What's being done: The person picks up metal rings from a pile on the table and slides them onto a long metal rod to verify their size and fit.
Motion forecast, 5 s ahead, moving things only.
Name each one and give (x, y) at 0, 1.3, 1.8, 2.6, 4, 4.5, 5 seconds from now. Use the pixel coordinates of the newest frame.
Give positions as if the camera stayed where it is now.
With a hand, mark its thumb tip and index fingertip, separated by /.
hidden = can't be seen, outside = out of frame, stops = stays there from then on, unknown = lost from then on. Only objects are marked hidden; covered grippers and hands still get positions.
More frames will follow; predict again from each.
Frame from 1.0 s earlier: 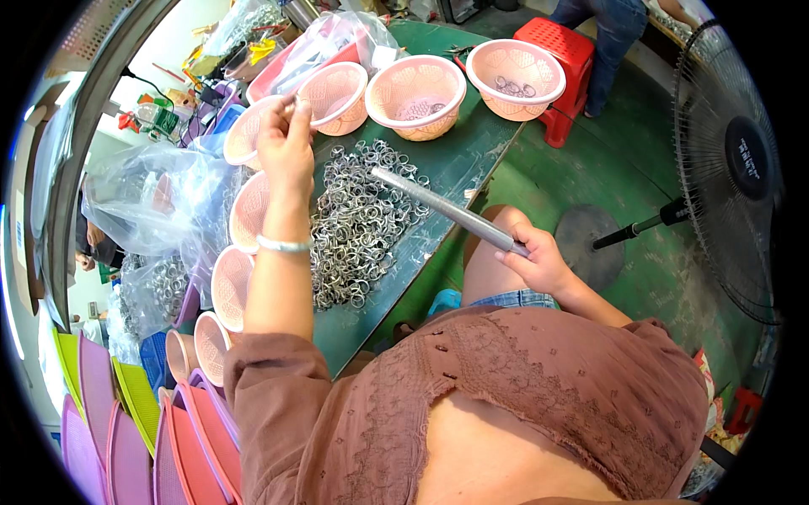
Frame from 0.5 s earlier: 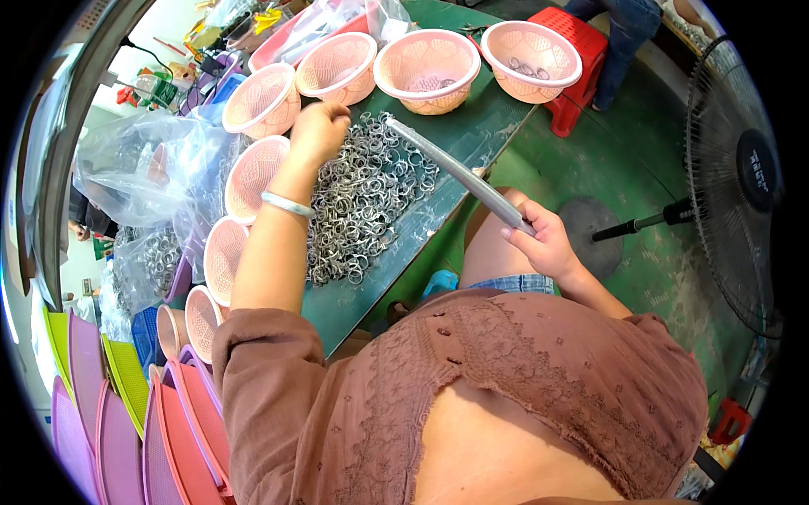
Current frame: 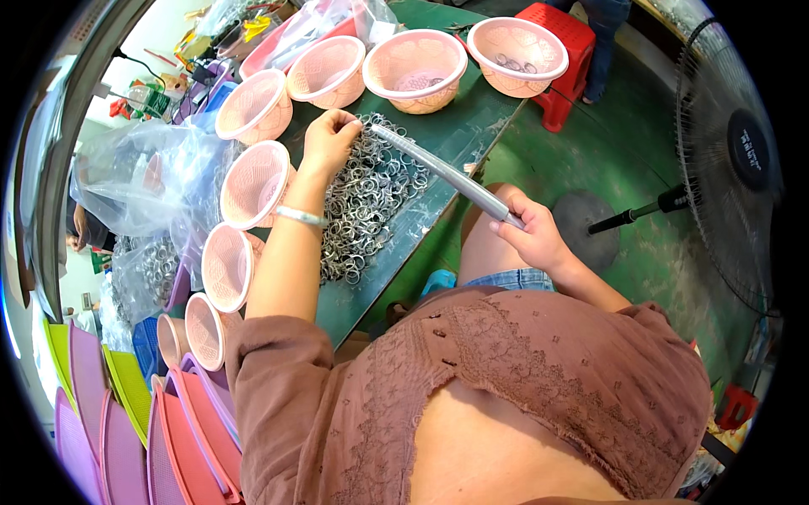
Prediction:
long metal ring-sizing rod: (449, 173) (359, 250) (342, 264) (341, 261) (345, 251) (345, 252) (351, 256)
small silver ring: (364, 124) (304, 267) (286, 288) (288, 284) (289, 278) (290, 279) (276, 286)
left hand: (360, 124)/(359, 124) (313, 266)/(285, 230) (305, 289)/(282, 252) (306, 282)/(294, 256) (308, 277)/(298, 254) (307, 278)/(299, 254) (311, 274)/(304, 260)
right hand: (495, 228)/(506, 223) (431, 261)/(435, 252) (417, 259)/(413, 253) (415, 256)/(409, 251) (417, 254)/(413, 247) (416, 255)/(413, 248) (414, 267)/(416, 257)

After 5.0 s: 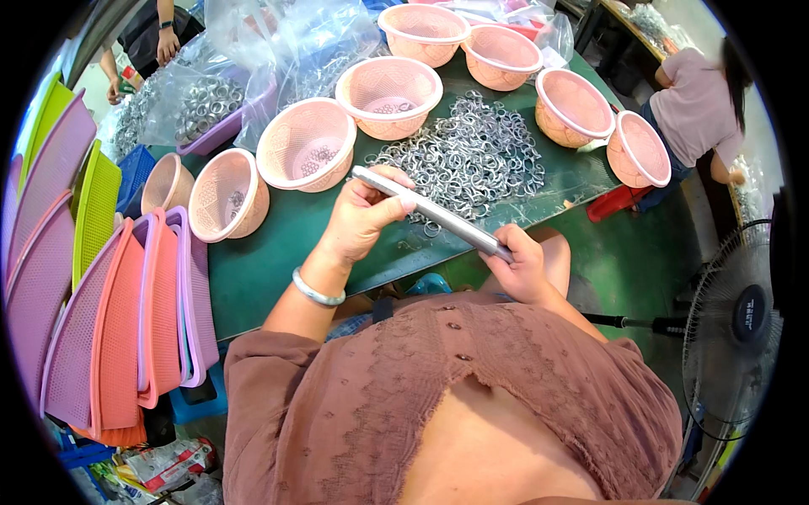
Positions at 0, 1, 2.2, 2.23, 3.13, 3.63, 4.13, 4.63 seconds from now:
long metal ring-sizing rod: (434, 211) (470, 204) (466, 209) (464, 208) (493, 178) (485, 157) (481, 139) (505, 166)
small silver ring: (384, 188) (344, 185) (323, 229) (322, 233) (319, 219) (319, 219) (319, 219) hidden
left hand: (411, 202)/(409, 185) (337, 176)/(365, 173) (328, 241)/(323, 228) (327, 241)/(321, 228) (393, 210)/(395, 179) (392, 238)/(392, 210) (426, 199)/(429, 175) (439, 145)/(440, 147)
right hand: (485, 253)/(495, 246) (511, 251)/(522, 245) (509, 254)/(520, 249) (508, 253)/(519, 249) (514, 243)/(522, 244) (502, 231)/(504, 227) (495, 216)/(484, 197) (529, 231)/(529, 228)

